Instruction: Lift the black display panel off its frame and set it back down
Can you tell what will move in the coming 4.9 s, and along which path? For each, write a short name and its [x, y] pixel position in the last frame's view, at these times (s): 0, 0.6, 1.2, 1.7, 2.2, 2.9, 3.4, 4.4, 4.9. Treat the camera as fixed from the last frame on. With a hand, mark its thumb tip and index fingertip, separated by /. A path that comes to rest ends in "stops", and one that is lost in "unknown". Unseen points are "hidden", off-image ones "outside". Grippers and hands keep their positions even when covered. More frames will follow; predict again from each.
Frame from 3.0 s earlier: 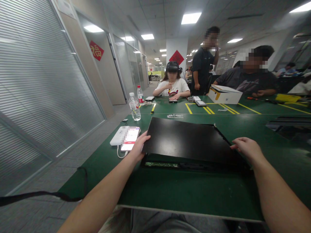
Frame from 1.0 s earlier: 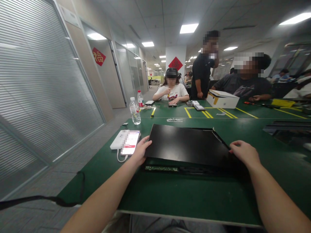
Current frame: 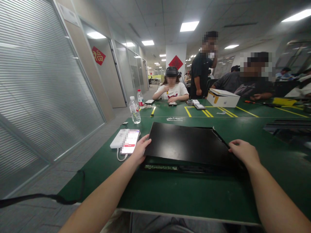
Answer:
left hand: [153, 140]/[152, 134] [153, 140]/[152, 134] [153, 140]/[153, 133] [154, 140]/[153, 134] [154, 139]/[154, 135] [154, 144]/[154, 139] [154, 146]/[153, 142] stops

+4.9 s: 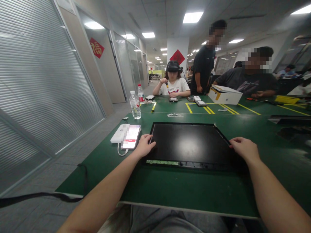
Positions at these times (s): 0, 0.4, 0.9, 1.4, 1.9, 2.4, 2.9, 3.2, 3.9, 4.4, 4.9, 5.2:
left hand: [154, 142]/[153, 137] [157, 153]/[160, 142] [157, 160]/[163, 148] [156, 159]/[164, 152] [158, 156]/[161, 148] [148, 144]/[152, 140] [148, 146]/[153, 141] [147, 145]/[152, 140] [147, 144]/[149, 140] [150, 140]/[153, 134] [153, 136]/[149, 131] [156, 140]/[150, 133]

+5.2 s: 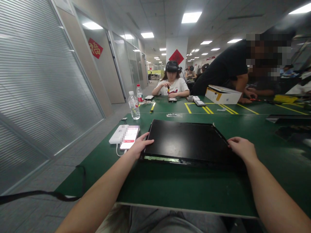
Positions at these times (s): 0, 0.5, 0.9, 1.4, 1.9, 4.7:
left hand: [155, 141]/[149, 133] [154, 142]/[154, 135] [155, 142]/[153, 139] [154, 143]/[151, 141] [154, 140]/[153, 138] [157, 146]/[157, 138]

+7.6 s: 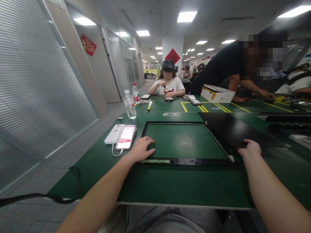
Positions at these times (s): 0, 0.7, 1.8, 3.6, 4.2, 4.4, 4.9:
black display panel: [233, 129] [232, 129] hidden [180, 131] [175, 132] [178, 134] [179, 137]
left hand: [154, 149]/[155, 143] [155, 149]/[155, 144] [155, 149]/[156, 144] [142, 129]/[142, 127] [140, 128]/[140, 125] [144, 131]/[144, 129] [147, 132]/[145, 130]

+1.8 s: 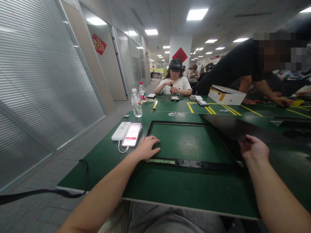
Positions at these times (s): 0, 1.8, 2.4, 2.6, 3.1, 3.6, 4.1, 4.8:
black display panel: hidden [186, 132] [181, 133] [184, 135] [185, 138] [185, 139] stops
left hand: [159, 149]/[161, 143] [148, 128]/[149, 126] [146, 127]/[146, 124] [150, 130]/[150, 128] [152, 131]/[151, 129] [154, 132]/[152, 130] [154, 138]/[155, 131] [153, 137]/[151, 131]

